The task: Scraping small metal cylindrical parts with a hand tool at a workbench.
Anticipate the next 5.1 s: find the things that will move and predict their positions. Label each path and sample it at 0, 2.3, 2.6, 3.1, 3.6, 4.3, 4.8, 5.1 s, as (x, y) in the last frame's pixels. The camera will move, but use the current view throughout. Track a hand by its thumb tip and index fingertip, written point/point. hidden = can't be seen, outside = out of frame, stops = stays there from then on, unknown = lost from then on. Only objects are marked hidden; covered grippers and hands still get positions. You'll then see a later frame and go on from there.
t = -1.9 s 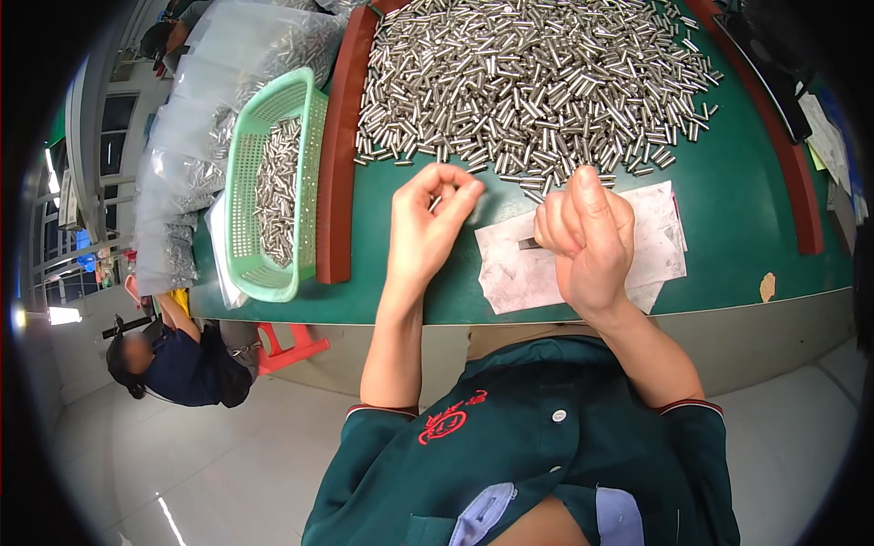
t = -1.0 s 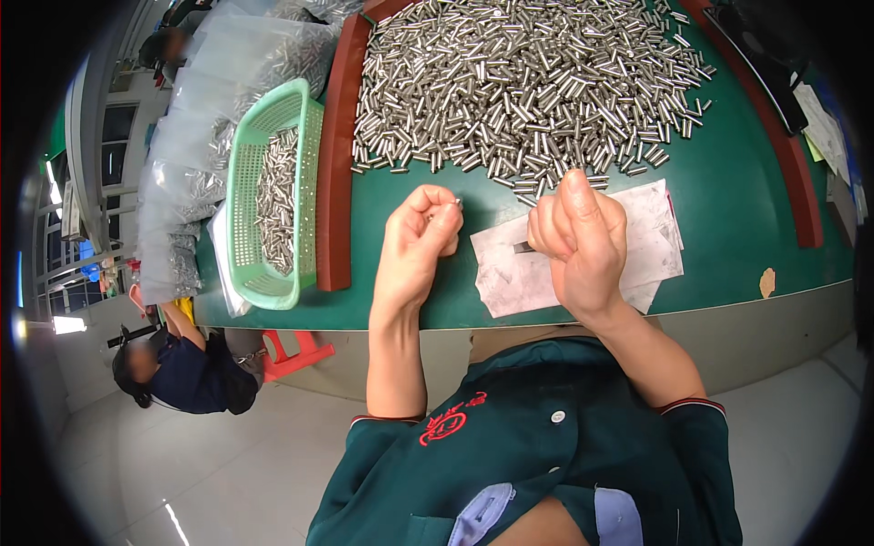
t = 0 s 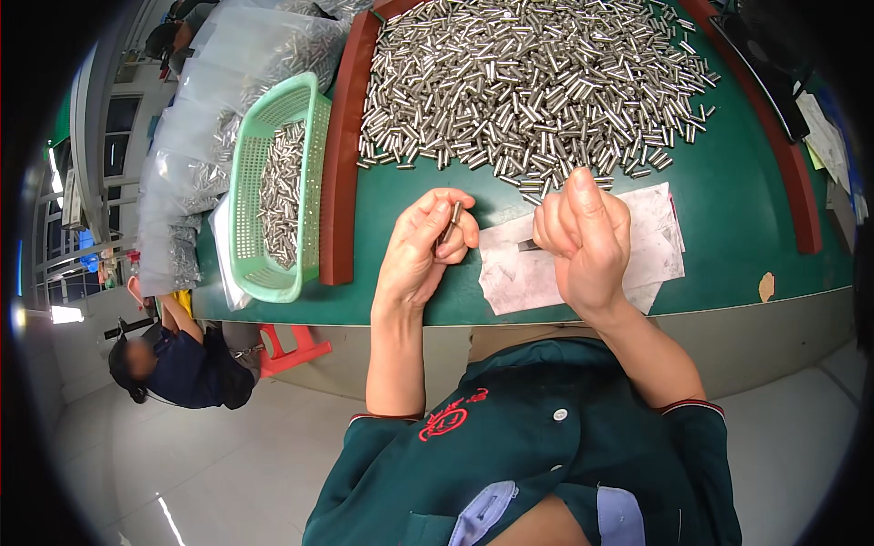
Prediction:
handful of small metal cylinders: (445, 236) hidden hidden hidden hidden (447, 249) (434, 203) hidden
small metal cylinder: (456, 213) (476, 205) (490, 242) (494, 246) (497, 251) (457, 223) hidden hidden
left hand: (443, 200)/(466, 205) (468, 204)/(478, 209) (501, 245)/(491, 242) (503, 250)/(492, 247) (501, 253)/(494, 250) (449, 210)/(462, 227) (463, 176)/(459, 182) (476, 177)/(464, 173)

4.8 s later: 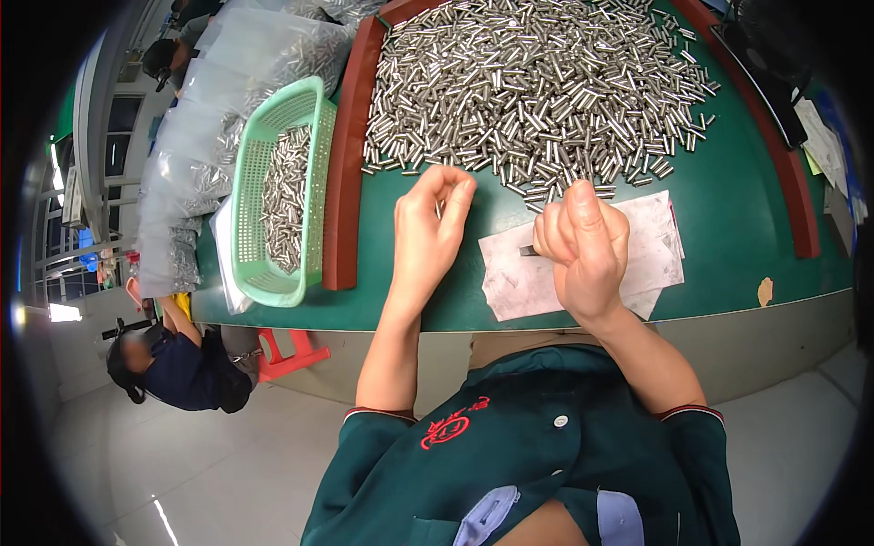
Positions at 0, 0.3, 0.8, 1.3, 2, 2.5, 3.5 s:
small metal cylinder: hidden (475, 180) (470, 229) (477, 235) (509, 256) (509, 257) (487, 236)
left hand: (469, 183)/(464, 189) (480, 184)/(469, 180) (457, 217)/(479, 228) (470, 227)/(486, 239) (500, 261)/(489, 260) (497, 263)/(489, 263) (473, 234)/(484, 227)

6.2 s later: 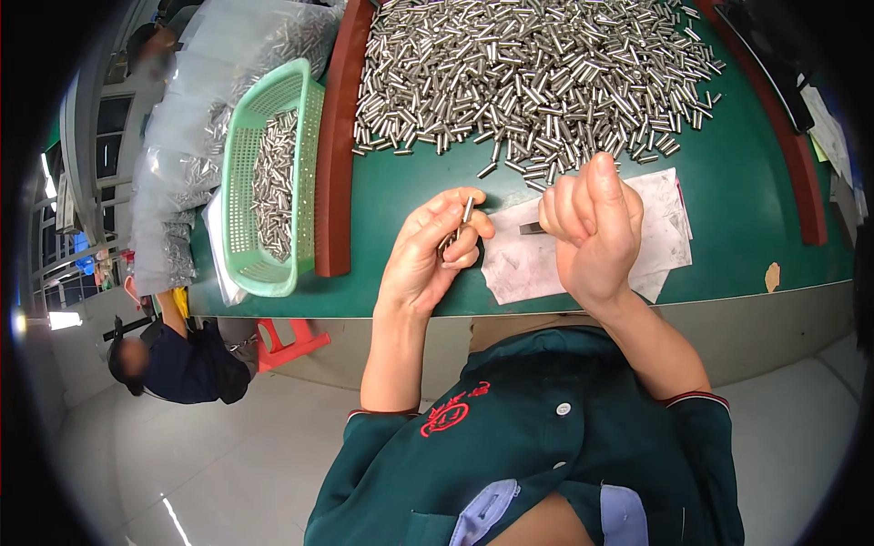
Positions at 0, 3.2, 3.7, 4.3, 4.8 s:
small metal cylinder: (488, 169) (505, 241) (507, 241) (479, 219) hidden
left hand: (452, 204)/(475, 200) (508, 245)/(494, 244) (509, 245)/(496, 247) (470, 212)/(476, 222) (418, 204)/(446, 201)
right hand: (606, 156)/(593, 225) (613, 155)/(602, 225) (602, 163)/(592, 234) (573, 172)/(573, 234) (571, 170)/(575, 230)

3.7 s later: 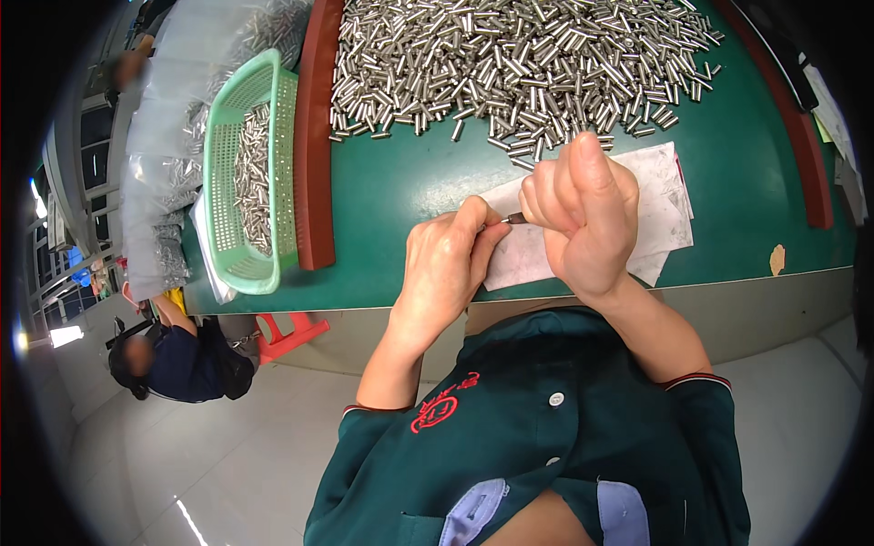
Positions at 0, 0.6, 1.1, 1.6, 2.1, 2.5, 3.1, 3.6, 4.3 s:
small metal cylinder: (494, 222) (462, 201) hidden hidden hidden hidden hidden hidden hidden
small metal cylinder: (457, 130) (457, 130) (457, 130) (457, 130) (460, 160) (451, 185) (450, 184) (425, 180) hidden
left hand: (497, 226)/(483, 229) (451, 194)/(459, 204) (395, 188)/(425, 184) (339, 142)/(316, 134) (466, 167)/(460, 159) (454, 189)/(460, 183) (451, 185)/(464, 179) (417, 171)/(445, 166) (474, 139)/(460, 131)
right hand: (593, 135)/(584, 214) (560, 146)/(563, 214) (557, 144)/(565, 209) (558, 138)/(568, 206) (582, 147)/(587, 216) (574, 137)/(578, 205) (575, 139)/(575, 205) unknown

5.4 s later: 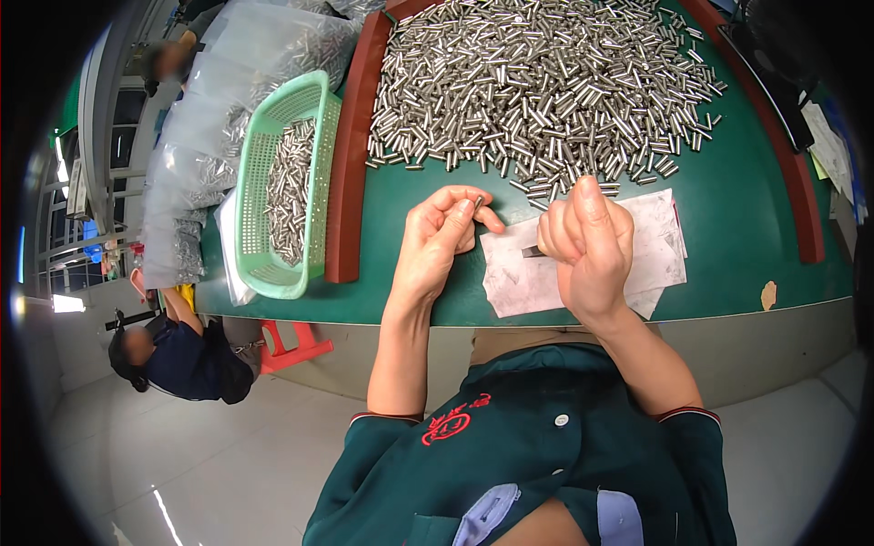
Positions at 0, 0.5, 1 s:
left hand: (469, 199)/(485, 202) (474, 176)/(469, 169) (488, 190)/(481, 188)

